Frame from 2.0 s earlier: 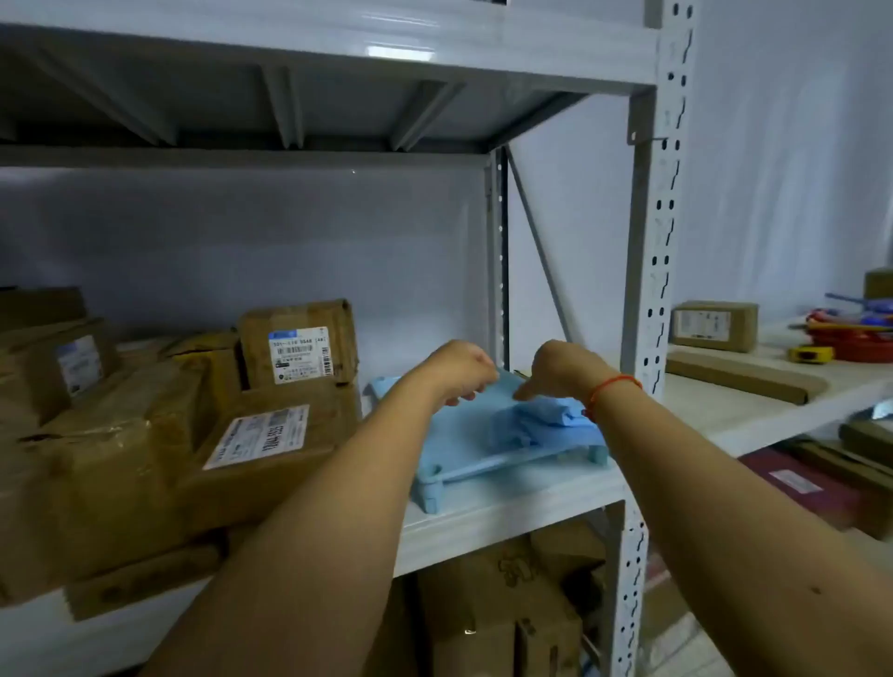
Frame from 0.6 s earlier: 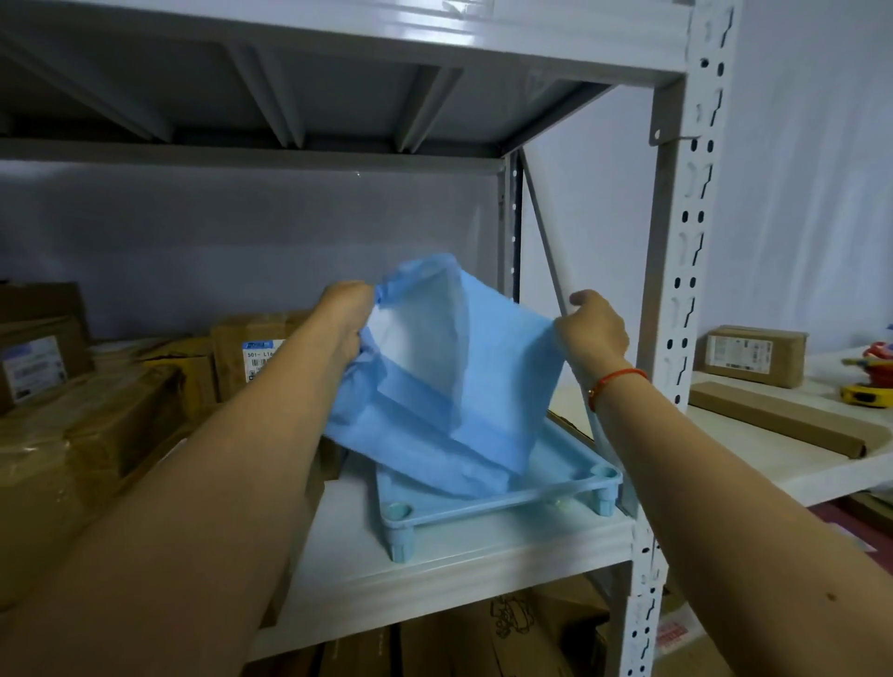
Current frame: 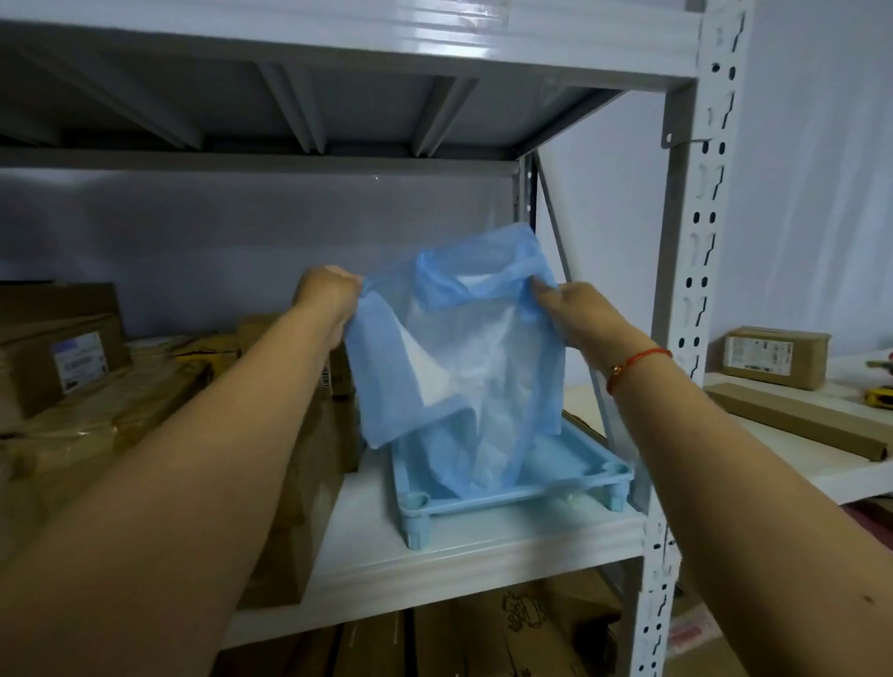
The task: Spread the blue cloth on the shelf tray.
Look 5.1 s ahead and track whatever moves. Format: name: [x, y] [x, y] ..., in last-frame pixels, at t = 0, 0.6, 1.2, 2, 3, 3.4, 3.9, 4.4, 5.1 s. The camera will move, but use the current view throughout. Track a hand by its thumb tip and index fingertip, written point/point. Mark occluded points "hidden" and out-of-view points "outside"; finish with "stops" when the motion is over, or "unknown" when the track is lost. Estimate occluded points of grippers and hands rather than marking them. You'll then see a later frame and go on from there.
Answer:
blue and white cloth: [458, 356] [447, 410] [484, 419] [469, 440] [508, 437] [517, 421] [524, 408] [523, 396] [514, 416]
left hand: [361, 282]/[373, 294] [431, 330]/[393, 326] [410, 259]/[399, 234] [406, 355]/[432, 331] [439, 403]/[405, 404] [453, 380]/[459, 396] [498, 424]/[432, 370] [435, 365]/[430, 360] [495, 452]/[494, 462]
right hand: [524, 279]/[524, 311] [596, 259]/[582, 271] [536, 322]/[572, 287] [501, 380]/[474, 353] [468, 471]/[469, 439] [525, 379]/[531, 399] [562, 349]/[553, 357] [569, 357]/[558, 357] [569, 438]/[569, 425]

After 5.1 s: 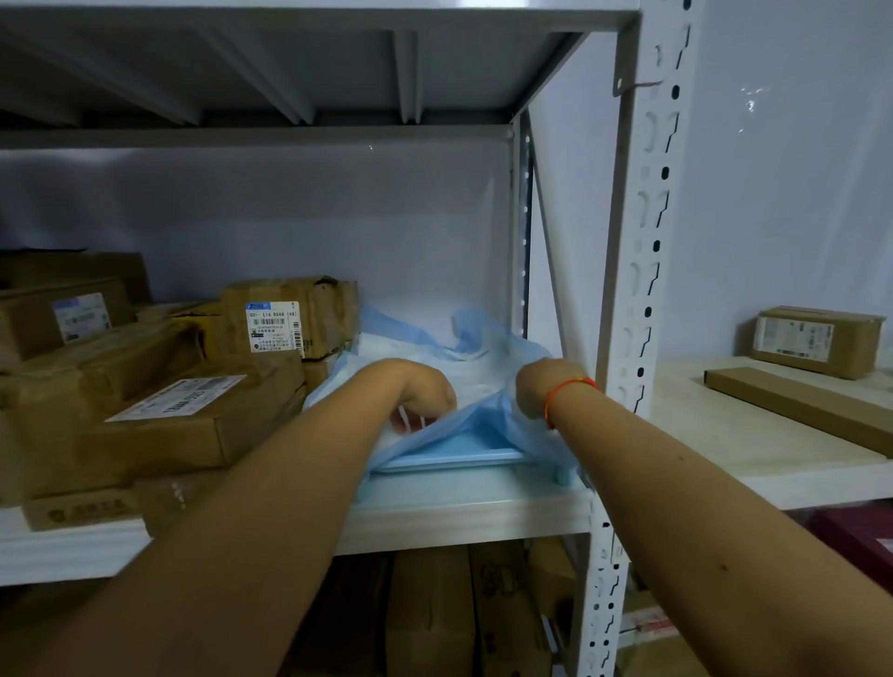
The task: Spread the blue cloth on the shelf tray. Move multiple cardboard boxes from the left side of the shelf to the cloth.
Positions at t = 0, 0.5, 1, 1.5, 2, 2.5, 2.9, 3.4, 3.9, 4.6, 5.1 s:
blue and white cloth: [460, 384] [447, 380] [452, 378] [445, 382] [449, 386] [442, 394] [390, 408] stops
flat cardboard box with white label: [193, 412] [193, 412] [193, 412] [193, 412] [193, 412] [193, 412] [193, 412] [214, 416] [205, 391] [414, 335] [404, 370]
left hand: [444, 419]/[445, 429] [478, 448]/[492, 430] [472, 447]/[488, 433] [493, 443]/[493, 455] [428, 441]/[419, 440] [450, 408]/[430, 412] [351, 337]/[356, 330] [234, 341]/[240, 344] [188, 266]/[212, 267] [282, 247]/[266, 234] [300, 255]/[281, 240]
right hand: [528, 411]/[534, 399] [548, 372]/[546, 376] [554, 390]/[552, 390] [525, 367]/[527, 354] [499, 433]/[510, 431] [485, 445]/[499, 442] [383, 362]/[415, 385] [241, 364]/[292, 378] [258, 341]/[260, 352] [455, 317]/[458, 326] [431, 350]/[437, 369]

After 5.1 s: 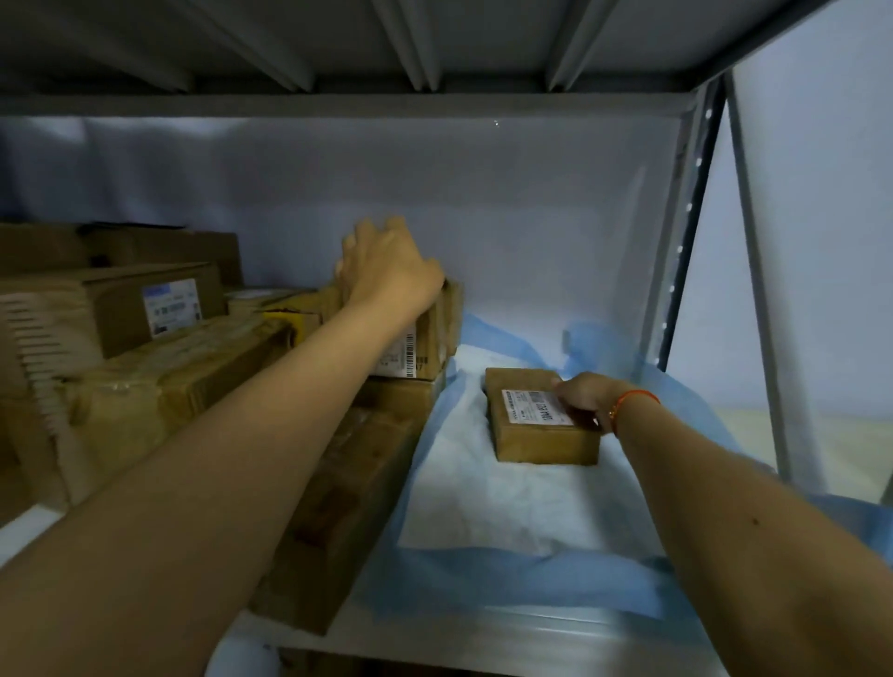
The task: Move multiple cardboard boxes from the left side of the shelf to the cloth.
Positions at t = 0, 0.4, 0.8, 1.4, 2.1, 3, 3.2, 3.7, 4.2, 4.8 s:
flat cardboard box with white label: [540, 415] [510, 421] stops
small worn box with blue-white label: [407, 332] [407, 332] [380, 326] [360, 311] [616, 300] [556, 366] [508, 352] stops
plain box with clear tape: hidden hidden hidden hidden [386, 312] [386, 312] [386, 312] [377, 309] [421, 287] [640, 379]
left hand: [423, 252]/[399, 232] [407, 265]/[380, 242] [331, 275]/[319, 259] [313, 258]/[346, 281] [454, 194]/[441, 211] [368, 236]/[355, 242] [334, 234]/[324, 242] [326, 246]/[317, 249] [383, 240]/[357, 247] [543, 256]/[499, 266]
right hand: [552, 378]/[555, 401] [527, 398]/[540, 399] [485, 308]/[485, 345] [391, 302]/[418, 285] [608, 317]/[685, 295] [567, 304]/[601, 304] [483, 272]/[498, 297] [436, 272]/[434, 301] [495, 254]/[483, 277] [758, 302]/[725, 341]

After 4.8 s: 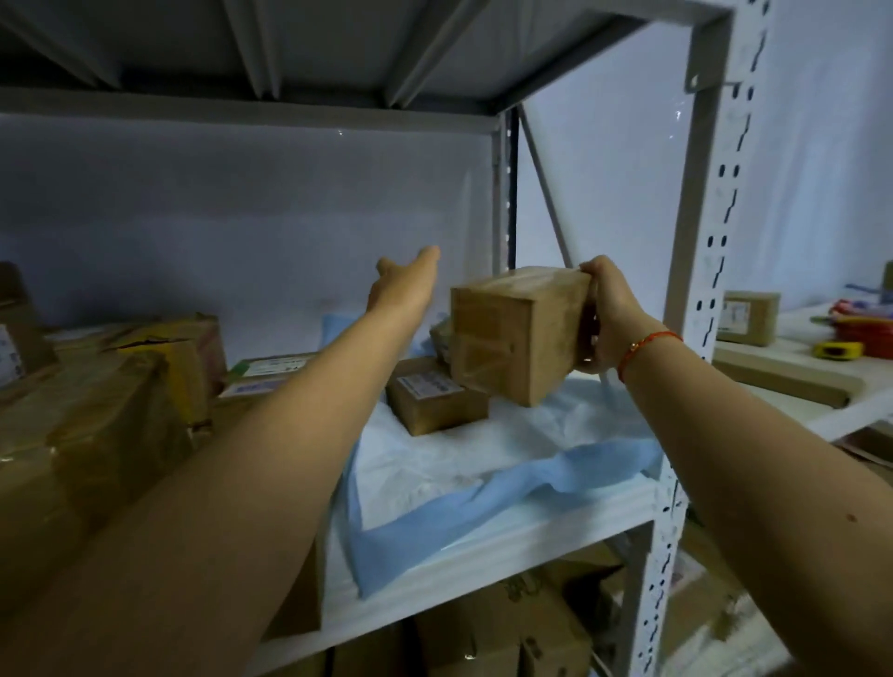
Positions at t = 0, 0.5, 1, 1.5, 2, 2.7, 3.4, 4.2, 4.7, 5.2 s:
plain box with clear tape: [522, 332] [546, 369] [541, 348] [560, 350] [548, 374] [535, 380] [523, 376] stops
long narrow taped brown box: [300, 586] [300, 586] [300, 586] [300, 586] [300, 586] [300, 586] [300, 586] [259, 519] [333, 333] [414, 327]
left hand: [431, 250]/[387, 263] [504, 316]/[502, 322] [503, 321]/[495, 327] [517, 310]/[510, 334] [481, 316]/[487, 329] [464, 286]/[456, 312] [246, 276]/[264, 301] [317, 422]/[311, 428] [345, 264]/[270, 241] [322, 266]/[283, 268]
right hand: [576, 267]/[562, 298] [544, 269]/[537, 308] [545, 259]/[546, 293] [525, 296]/[543, 310] [526, 333]/[522, 332] [526, 334]/[527, 332] [293, 412]/[322, 412] [307, 369]/[311, 397] [348, 324]/[356, 340] [415, 301]/[422, 315]

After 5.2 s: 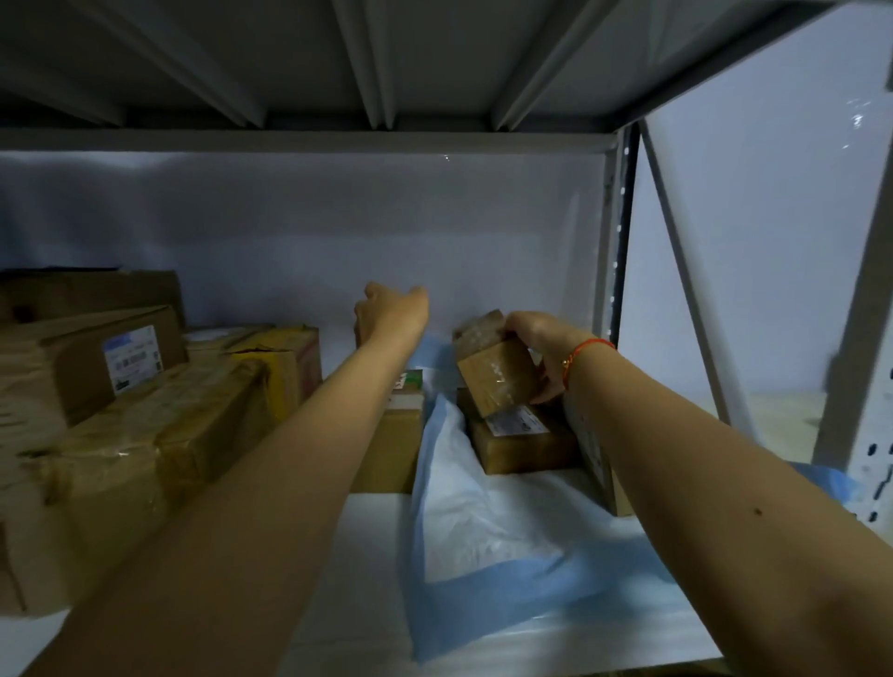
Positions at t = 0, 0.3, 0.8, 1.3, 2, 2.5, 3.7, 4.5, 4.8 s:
long narrow taped brown box: [495, 364] [497, 380] stops
box with white and purple tape: [391, 447] [391, 447] [391, 447] [351, 448] [376, 414] [482, 414] [523, 483] [548, 459] [548, 459]
large stained box with yellowish tape: [154, 461] [154, 461] [154, 461] [154, 461] [154, 461] [154, 461] [154, 461] [154, 461] [152, 499]
left hand: [410, 291]/[375, 290] [406, 305]/[376, 299] [358, 310]/[343, 309] [312, 324]/[314, 336] [346, 297]/[330, 287] [390, 305]/[380, 298] [366, 325]/[359, 316] [178, 358]/[138, 344] [188, 381]/[145, 373]
right hand: [501, 333]/[507, 349] [516, 355]/[519, 354] [476, 354]/[493, 348] [360, 445]/[394, 388] [367, 347]/[400, 356] [468, 342]/[505, 349] [431, 343]/[477, 366] [200, 385]/[213, 415] [208, 391]/[221, 416]

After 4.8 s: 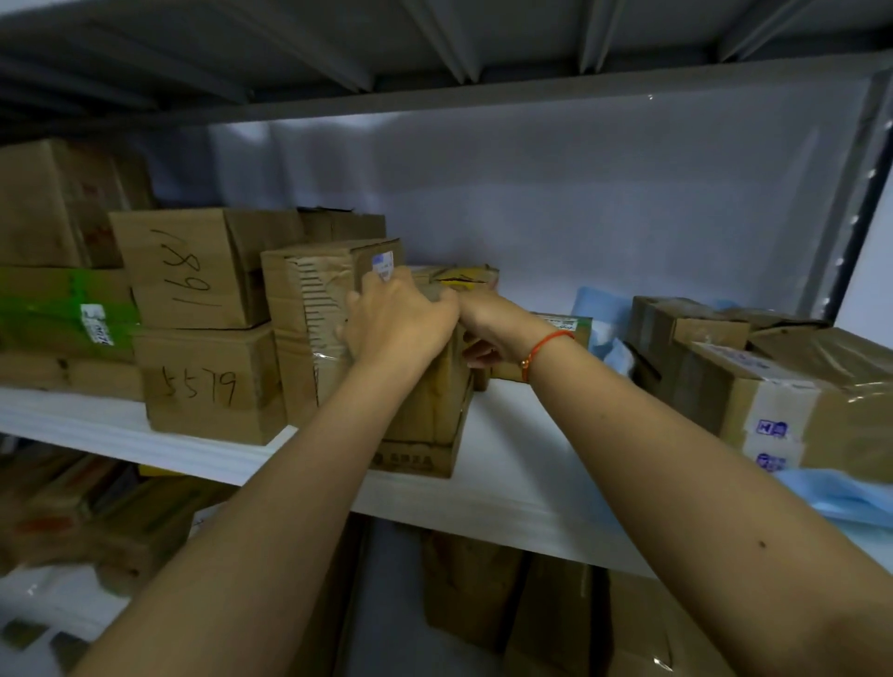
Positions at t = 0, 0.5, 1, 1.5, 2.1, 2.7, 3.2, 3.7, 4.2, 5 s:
large stained box with yellowish tape: [416, 366] [443, 332] [530, 240] [724, 197] [738, 253] [742, 263] [760, 271] stops
small box with yellow tape: [467, 282] [467, 282] [467, 282] [467, 282] [467, 282] [467, 282] [467, 282] [463, 303] [459, 303] [717, 220]
left hand: [443, 285]/[407, 280] [440, 256]/[408, 236] [476, 182]/[436, 182] [651, 223]/[645, 229] [666, 266]/[663, 269] [610, 255]/[602, 259] [455, 275]/[451, 260] [410, 257]/[424, 290] [389, 252]/[408, 282] [601, 235]/[608, 250]
right hand: [442, 300]/[445, 322] [482, 253]/[481, 281] [605, 219]/[612, 235] [789, 217]/[800, 224] [821, 303]/[837, 298] [817, 239]/[854, 231] [521, 267]/[527, 269] [445, 305]/[474, 276] [446, 272]/[494, 265] [777, 163]/[789, 166]

